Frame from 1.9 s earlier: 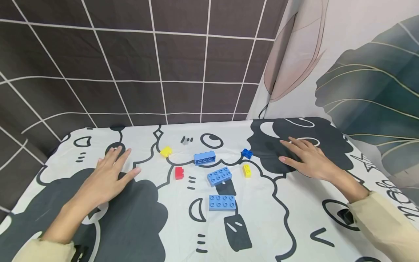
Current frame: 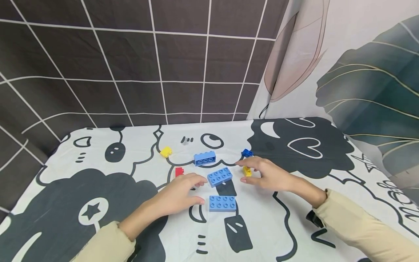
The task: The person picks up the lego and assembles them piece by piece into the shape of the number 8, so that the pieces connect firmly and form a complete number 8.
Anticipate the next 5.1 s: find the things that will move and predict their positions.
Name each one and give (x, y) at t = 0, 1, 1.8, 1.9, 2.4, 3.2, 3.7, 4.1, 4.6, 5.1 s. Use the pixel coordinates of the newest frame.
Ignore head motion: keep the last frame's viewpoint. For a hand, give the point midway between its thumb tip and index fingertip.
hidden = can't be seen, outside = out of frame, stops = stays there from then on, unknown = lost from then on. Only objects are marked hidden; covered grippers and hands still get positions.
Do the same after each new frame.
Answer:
small yellow lego brick: (247, 172) (247, 170) (246, 175) (245, 176) (236, 193) (233, 199) stops
left hand: (209, 193) (216, 203) stops
right hand: (242, 173) (249, 171) (248, 176) (247, 177) (237, 195) (234, 202) stops

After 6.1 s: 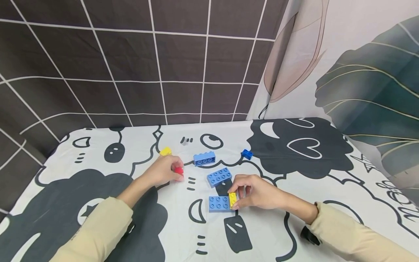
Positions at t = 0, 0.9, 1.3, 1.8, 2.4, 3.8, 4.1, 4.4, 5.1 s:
small red lego brick: (179, 172) (195, 178) (211, 193) (212, 200) stops
large light blue lego brick: (219, 177) (219, 177) (219, 177) (219, 177) (219, 177) (219, 177) (219, 176) (220, 177) (231, 182)
left hand: (185, 174) (201, 180) (214, 196) (217, 201) stops

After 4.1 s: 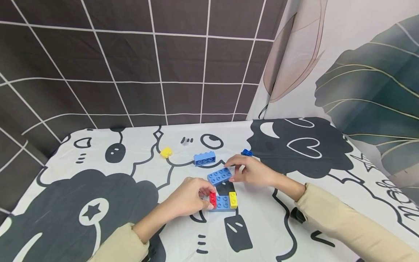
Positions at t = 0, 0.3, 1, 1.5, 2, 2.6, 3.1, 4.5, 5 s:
large light blue lego brick: (219, 176) (220, 177) (231, 182) (234, 185) (226, 194) (224, 196) stops
right hand: (230, 175) (229, 176) (241, 184) (246, 188) (238, 196) (236, 198) stops

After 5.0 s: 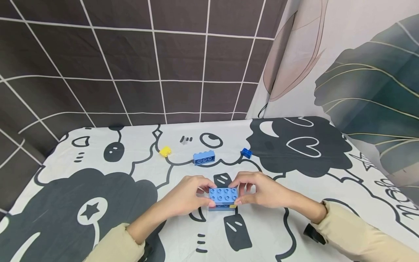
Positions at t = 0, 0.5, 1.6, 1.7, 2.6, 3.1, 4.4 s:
small dark blue lego brick: (246, 153) (246, 153) (246, 153) (246, 153) (246, 156) (246, 161) (236, 189)
right hand: (235, 199) (239, 189) (254, 155) (253, 155) (249, 157) (248, 160) (238, 190)

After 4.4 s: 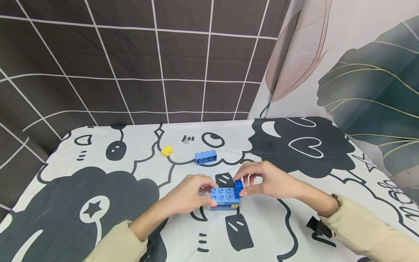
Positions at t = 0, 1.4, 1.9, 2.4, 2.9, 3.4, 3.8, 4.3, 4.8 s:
left hand: (220, 198) (220, 198) (220, 198) (220, 198) (219, 197) (196, 174) (176, 155) (166, 152) (170, 151)

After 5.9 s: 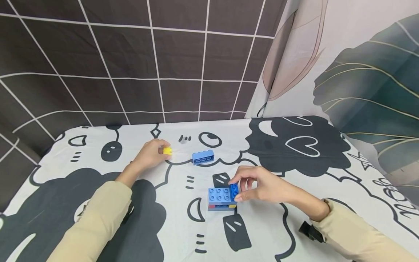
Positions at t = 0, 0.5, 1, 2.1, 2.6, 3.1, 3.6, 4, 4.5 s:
small yellow lego brick: (168, 151) (166, 152) (169, 154) (210, 182) (213, 190) stops
left hand: (170, 151) (169, 153) (171, 156) (212, 184) (217, 191) stops

